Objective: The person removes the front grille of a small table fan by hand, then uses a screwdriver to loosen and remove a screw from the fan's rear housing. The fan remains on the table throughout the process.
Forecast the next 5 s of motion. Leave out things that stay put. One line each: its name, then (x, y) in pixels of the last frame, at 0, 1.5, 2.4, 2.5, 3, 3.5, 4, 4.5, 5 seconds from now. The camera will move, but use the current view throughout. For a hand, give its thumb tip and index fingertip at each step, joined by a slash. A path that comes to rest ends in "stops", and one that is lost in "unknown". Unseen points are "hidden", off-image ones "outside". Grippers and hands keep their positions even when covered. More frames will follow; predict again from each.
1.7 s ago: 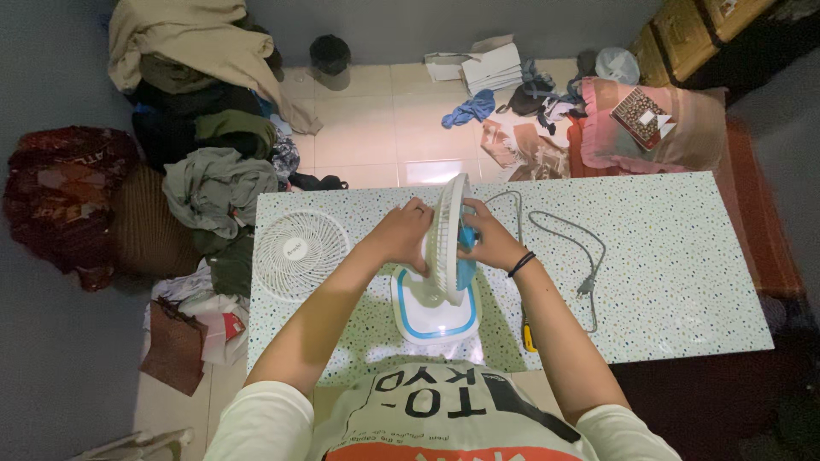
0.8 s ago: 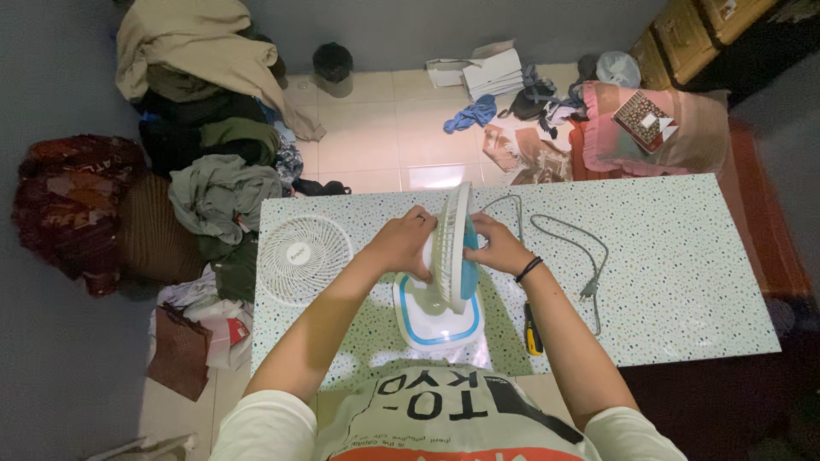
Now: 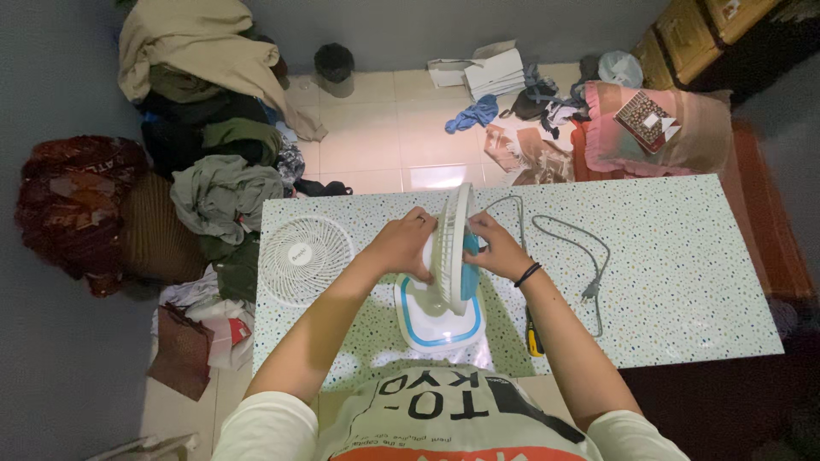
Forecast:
left hand: (426, 283)/(431, 231) (424, 284)/(429, 231) (426, 284)/(425, 229) (426, 285)/(424, 230) (425, 286)/(424, 232) (414, 277)/(411, 212) (405, 236)/(398, 211) (415, 249)/(414, 200) (413, 238)/(426, 194)
right hand: (462, 258)/(459, 229) (464, 264)/(465, 241) (455, 257)/(460, 236) (458, 258)/(462, 236) (458, 261)/(460, 235) (461, 253)/(467, 219) (502, 248)/(500, 239) (464, 303)/(467, 311) (464, 341)/(476, 321)

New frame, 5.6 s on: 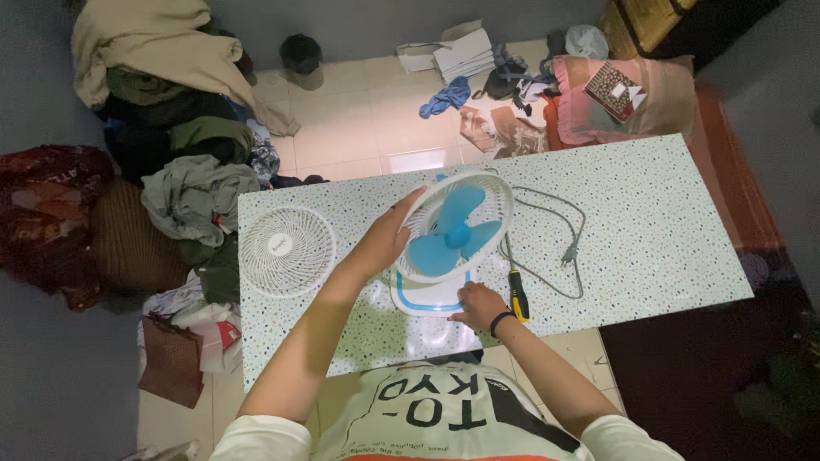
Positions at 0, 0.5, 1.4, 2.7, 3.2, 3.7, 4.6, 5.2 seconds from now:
small white table fan with blue blades: (450, 241) (451, 245) (442, 253) (453, 279) (453, 281) (456, 281) (469, 287) (466, 304)
yellow and black screwdriver: (516, 288) (516, 288) (516, 288) (516, 288) (516, 288) (537, 280) (818, 320) (493, 253)
left hand: (407, 233)/(423, 188) (403, 236)/(419, 193) (408, 253)/(427, 218) (432, 277)/(432, 244) (428, 262)/(424, 235) (409, 243)/(406, 228) (424, 219)/(428, 202) (463, 235)/(469, 220)
right hand: (453, 322)/(464, 302) (521, 226)/(518, 228) (463, 210)/(465, 205) (470, 315)/(478, 286) (542, 261)/(552, 253) (508, 300)/(525, 281) (582, 225)/(597, 195) (460, 261)/(458, 206)

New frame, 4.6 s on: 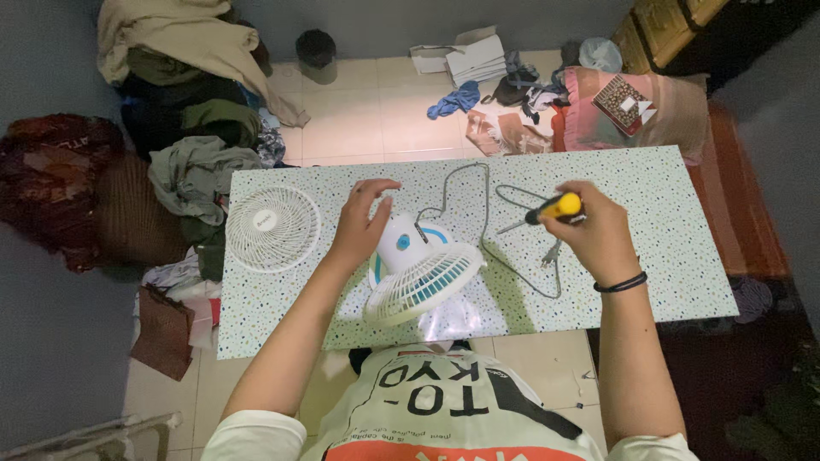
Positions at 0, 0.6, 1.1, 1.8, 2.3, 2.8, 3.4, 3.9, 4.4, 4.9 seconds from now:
yellow and black screwdriver: (546, 211) (413, 211) (286, 230) (343, 272) (364, 287) (362, 291) (367, 289) (365, 291) (368, 285) (349, 270)
left hand: (389, 202)/(395, 185) (426, 221)/(433, 206) (334, 226)/(343, 233) (379, 260)/(381, 262) (395, 269)/(391, 267) (396, 272)/(391, 267) (406, 271)/(394, 261) (403, 271)/(397, 268) (398, 263)/(395, 260) (384, 262)/(390, 257)
right hand: (545, 220)/(561, 191) (407, 237)/(405, 181) (434, 244)/(421, 226) (409, 260)/(397, 244) stops

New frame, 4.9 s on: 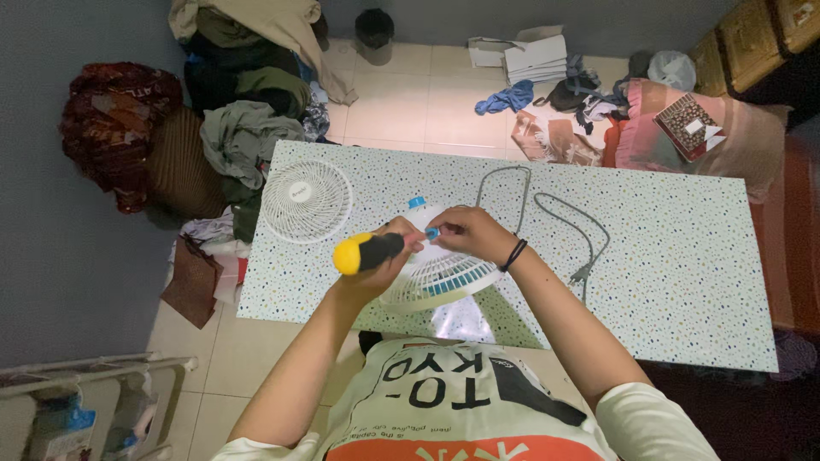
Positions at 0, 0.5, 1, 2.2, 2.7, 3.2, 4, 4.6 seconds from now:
yellow and black screwdriver: (381, 248) (394, 251) (404, 247) (397, 270) (364, 260) (381, 274) (391, 295) (394, 287)
left hand: (414, 246)/(420, 242) (422, 245)/(417, 241) (428, 247)/(429, 233) (430, 252)/(419, 247) (410, 254)/(415, 245) (422, 259)/(415, 250) (425, 272)/(429, 265) (423, 258)/(428, 251)

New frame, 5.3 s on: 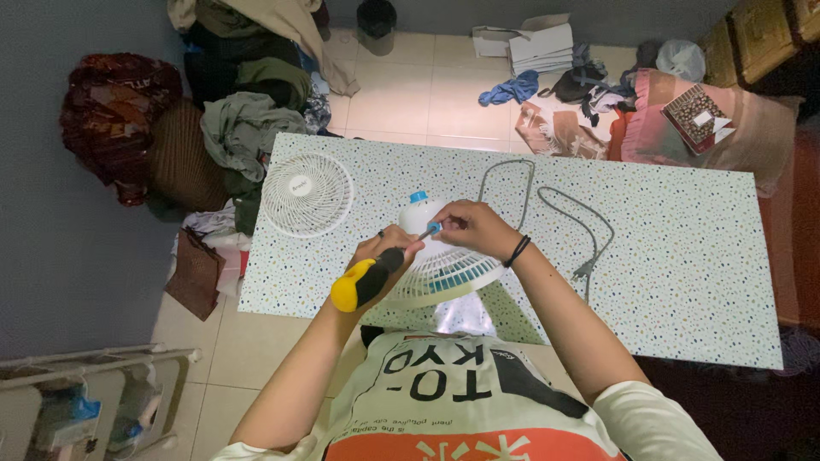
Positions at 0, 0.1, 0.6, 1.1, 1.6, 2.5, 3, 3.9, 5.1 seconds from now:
yellow and black screwdriver: (377, 273) (377, 274) (381, 279) (395, 272) (403, 256) (422, 221) (408, 229) (407, 235) (405, 261)
left hand: (419, 252)/(411, 247) (419, 250)/(410, 246) (421, 251)/(411, 248) (430, 250)/(423, 248) (427, 252)/(436, 236) (431, 241)/(447, 223) (447, 236)/(424, 214) (421, 254)/(424, 210) (433, 268)/(416, 240)

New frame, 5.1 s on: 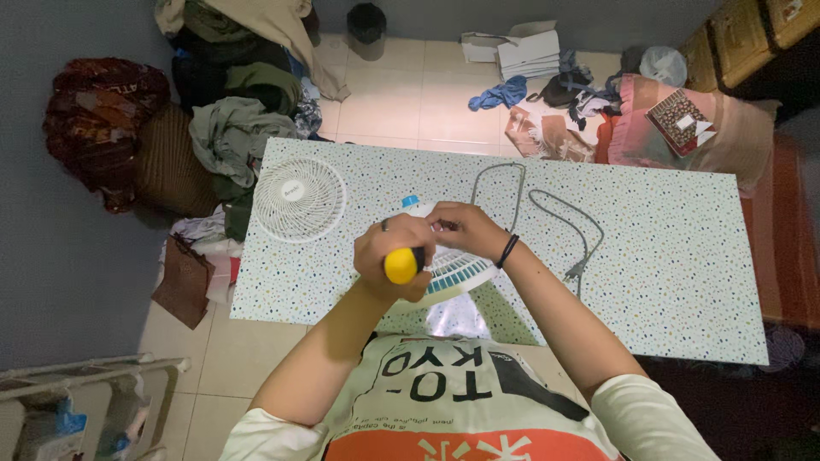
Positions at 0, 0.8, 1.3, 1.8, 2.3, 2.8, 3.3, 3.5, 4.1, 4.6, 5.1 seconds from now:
yellow and black screwdriver: (406, 261) (374, 242) (334, 273) (345, 260) (375, 268) (355, 254) (398, 276) (387, 263) (386, 244) (389, 228) (385, 215)
left hand: (434, 269)/(418, 241) (418, 233)/(407, 228) (395, 227)/(400, 245) (401, 220)/(400, 239) (420, 225)/(410, 242) (406, 218)/(404, 237) (427, 233)/(424, 233) (427, 229)/(424, 229) (432, 224)/(428, 228) (436, 220)/(437, 205) (419, 204)/(420, 224)

